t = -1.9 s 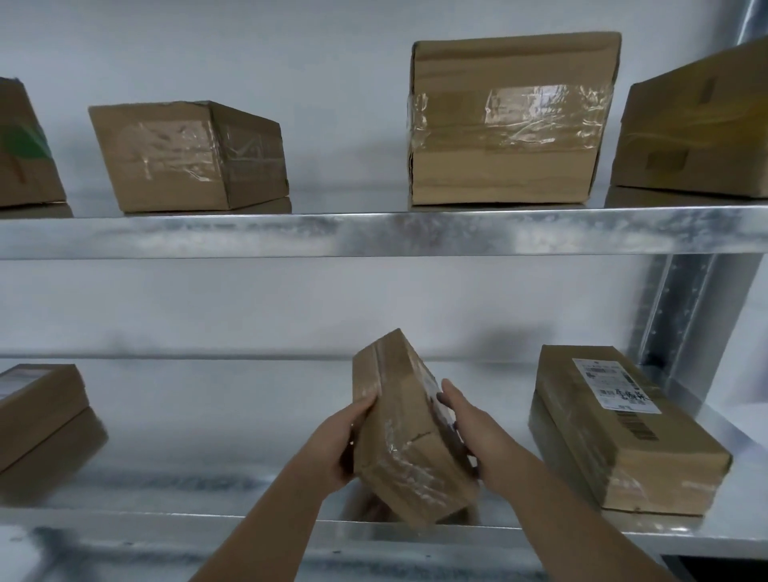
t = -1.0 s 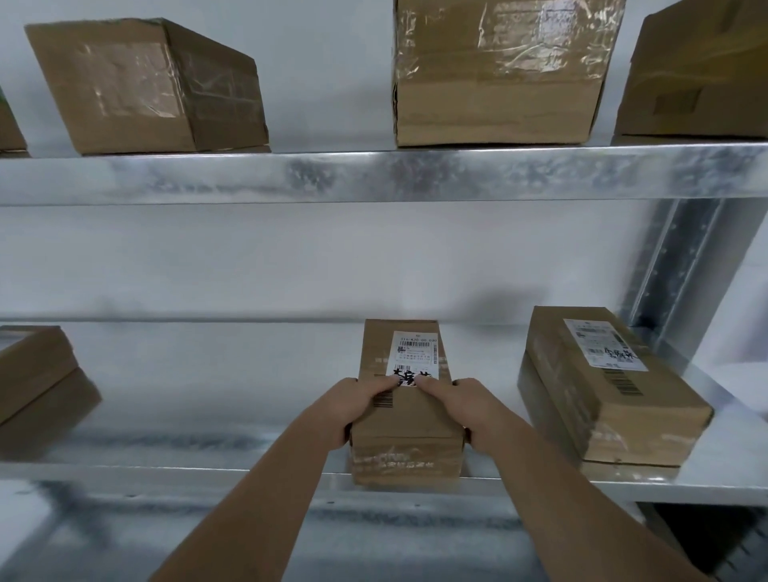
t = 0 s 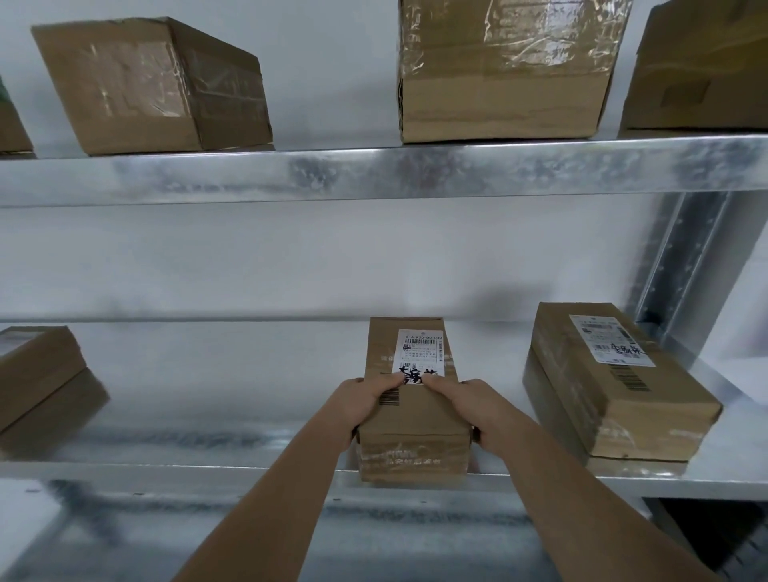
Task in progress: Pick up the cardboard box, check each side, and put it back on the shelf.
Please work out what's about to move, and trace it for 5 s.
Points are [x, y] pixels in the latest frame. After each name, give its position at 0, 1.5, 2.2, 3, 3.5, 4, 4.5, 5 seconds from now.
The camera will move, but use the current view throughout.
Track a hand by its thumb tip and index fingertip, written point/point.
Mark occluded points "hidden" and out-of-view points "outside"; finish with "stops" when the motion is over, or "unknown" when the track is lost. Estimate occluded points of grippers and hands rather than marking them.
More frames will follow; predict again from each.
small cardboard box with boldly marked label: [413, 398] [415, 394] [413, 395] [414, 375] [412, 361] [408, 364] stops
left hand: [406, 376]/[401, 389] [421, 366]/[416, 378] [418, 371]/[413, 379] [418, 339]/[413, 348] [364, 386]/[381, 337] [406, 270]/[398, 298] [412, 287]/[404, 308] [410, 294]/[402, 310]
right hand: [417, 378]/[427, 395] [414, 357]/[416, 370] [415, 364]/[416, 371] [417, 345]/[424, 347] [443, 377]/[438, 339] [409, 263]/[422, 302] [405, 294]/[417, 319] [404, 301]/[416, 320]

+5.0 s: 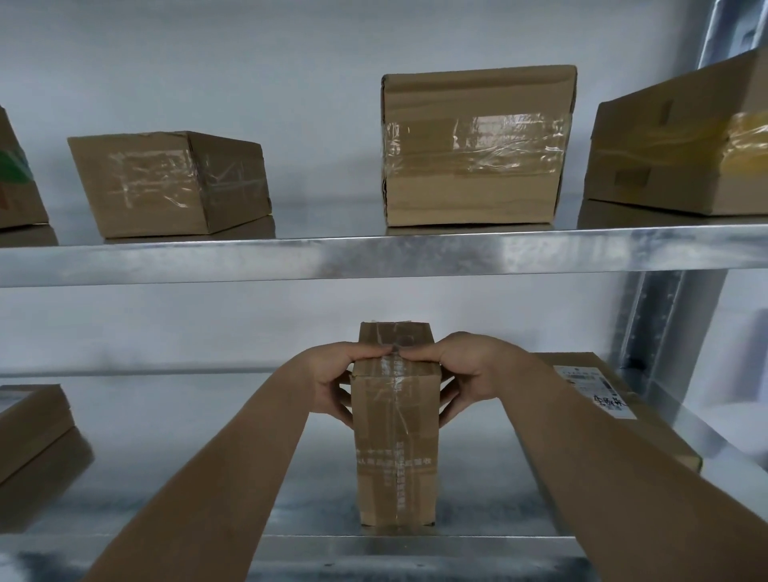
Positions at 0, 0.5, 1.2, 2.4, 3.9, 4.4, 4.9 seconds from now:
left hand: [398, 355]/[391, 368] [401, 357]/[393, 368] [362, 428]/[390, 449] [394, 348]/[393, 373] [364, 317]/[383, 363] [417, 415]/[406, 373] [374, 413]/[370, 413]
right hand: [393, 361]/[405, 377] [393, 363]/[405, 381] [438, 445]/[421, 457] [398, 352]/[407, 385] [408, 330]/[410, 365] [455, 369]/[427, 413] [431, 428]/[423, 430]

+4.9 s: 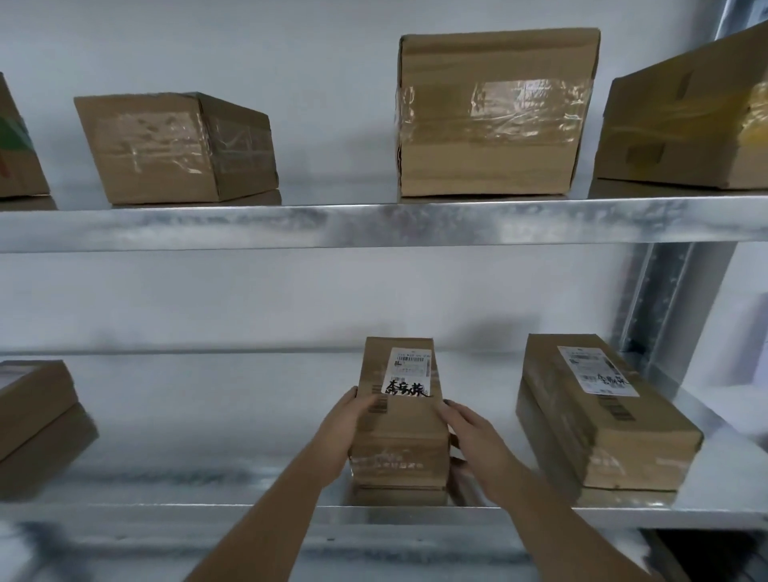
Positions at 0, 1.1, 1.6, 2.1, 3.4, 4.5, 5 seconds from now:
small cardboard box with boldly marked label: [401, 413] [404, 401] [415, 406] stops
small cardboard box with white shipping label: [607, 410] [607, 410] [607, 410] [607, 410] [629, 381] [609, 376] [618, 364]
left hand: [381, 388]/[376, 389] [379, 402]/[389, 386] [388, 397]/[361, 378] [591, 380]/[550, 398] [634, 456]/[592, 409] [609, 443]/[589, 412] [579, 433]/[572, 423]
right hand: [438, 403]/[429, 406] [436, 391]/[426, 399] [466, 378]/[445, 391] [643, 380]/[654, 393] [682, 447]/[647, 407] [671, 424]/[642, 425] [690, 427]/[648, 421]

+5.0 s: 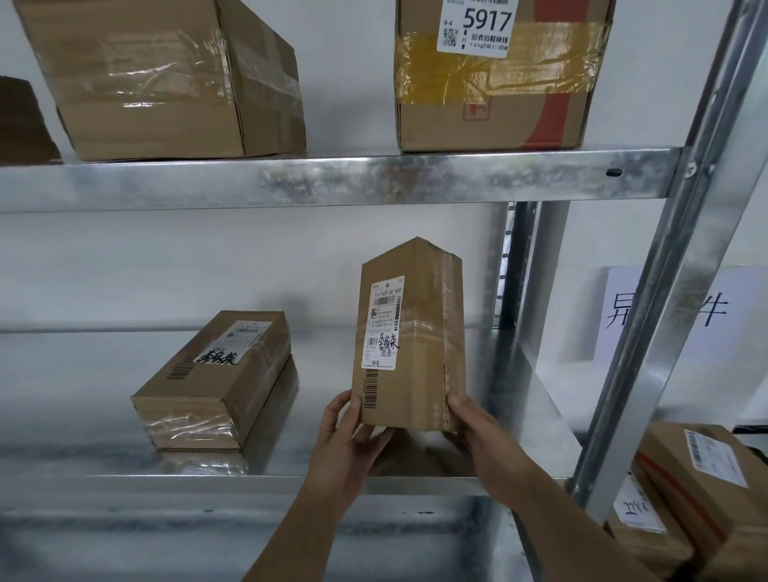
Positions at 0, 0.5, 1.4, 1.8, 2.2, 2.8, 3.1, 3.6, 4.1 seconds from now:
left hand: [360, 404]/[363, 395] [370, 385]/[394, 387] [387, 421]/[397, 389] [384, 421]/[391, 390] [382, 393]/[388, 387] [365, 385]/[386, 379] [364, 394]/[379, 378] [383, 400]/[380, 376] [364, 401]/[368, 385]
right hand: [448, 397]/[431, 392] [454, 392]/[432, 391] [442, 392]/[438, 388] [462, 385]/[439, 386] [441, 401]/[434, 397] [444, 410]/[450, 392] [444, 411]/[450, 392] [440, 411]/[448, 392] [453, 396]/[451, 386]

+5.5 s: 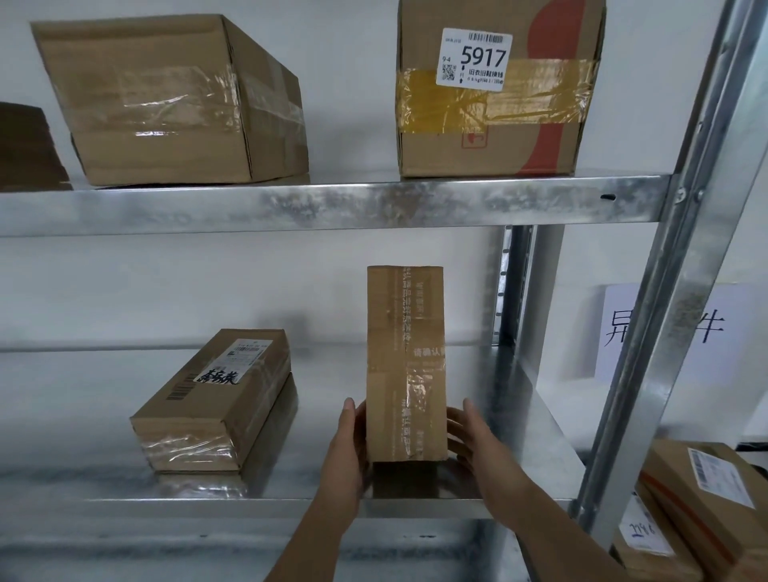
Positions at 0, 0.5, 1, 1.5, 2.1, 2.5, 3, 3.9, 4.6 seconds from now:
small cardboard box with white shipping label: [406, 364] [412, 355] [415, 349] [418, 375] [418, 350] [410, 364] [408, 389] [422, 382] [408, 396]
left hand: [353, 401]/[383, 413] [367, 311]/[392, 347] [362, 311]/[409, 330] [363, 338]/[411, 353] [350, 318]/[380, 332] [359, 320]/[379, 332] [374, 334]/[406, 363] [383, 323]/[414, 363] [403, 370]/[375, 353]
right hand: [462, 401]/[437, 413] [450, 313]/[427, 342] [456, 326]/[419, 337] [459, 350]/[420, 364] [471, 328]/[445, 333] [434, 365]/[433, 344] [463, 319]/[422, 372] [470, 328]/[437, 382] [457, 401]/[438, 400]

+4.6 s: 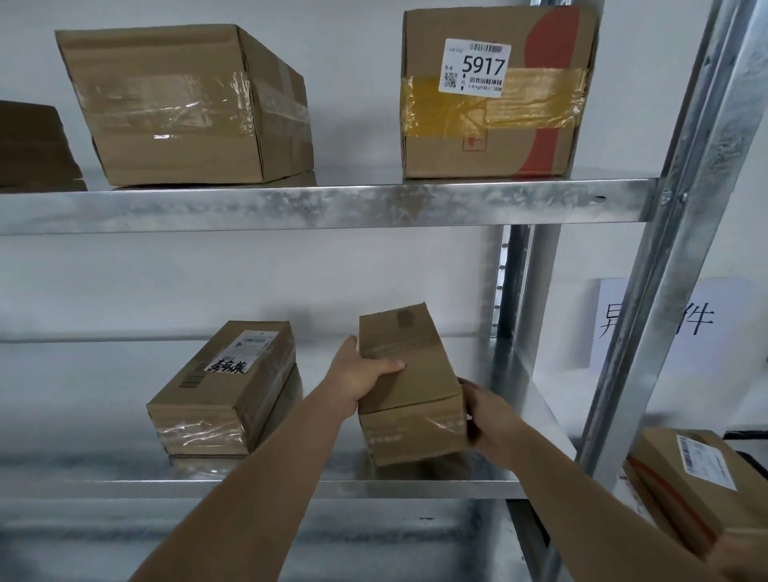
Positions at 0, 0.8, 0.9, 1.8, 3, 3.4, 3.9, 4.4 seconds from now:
small cardboard box with white shipping label: [409, 384] [407, 402] [408, 401] [406, 399] [411, 402] [412, 402] [408, 397] [419, 396]
left hand: [405, 360]/[378, 344] [409, 372]/[392, 391] [410, 375]/[392, 391] [400, 360]/[380, 385] [418, 366]/[411, 385] [416, 368]/[410, 384] [403, 355]/[402, 379] [384, 339]/[396, 365]
right hand: [456, 389]/[438, 389] [405, 375]/[429, 390] [405, 376]/[428, 390] [432, 348]/[418, 386] [412, 364]/[419, 373] [412, 366]/[418, 374] [431, 343]/[420, 378] [424, 369]/[440, 389]

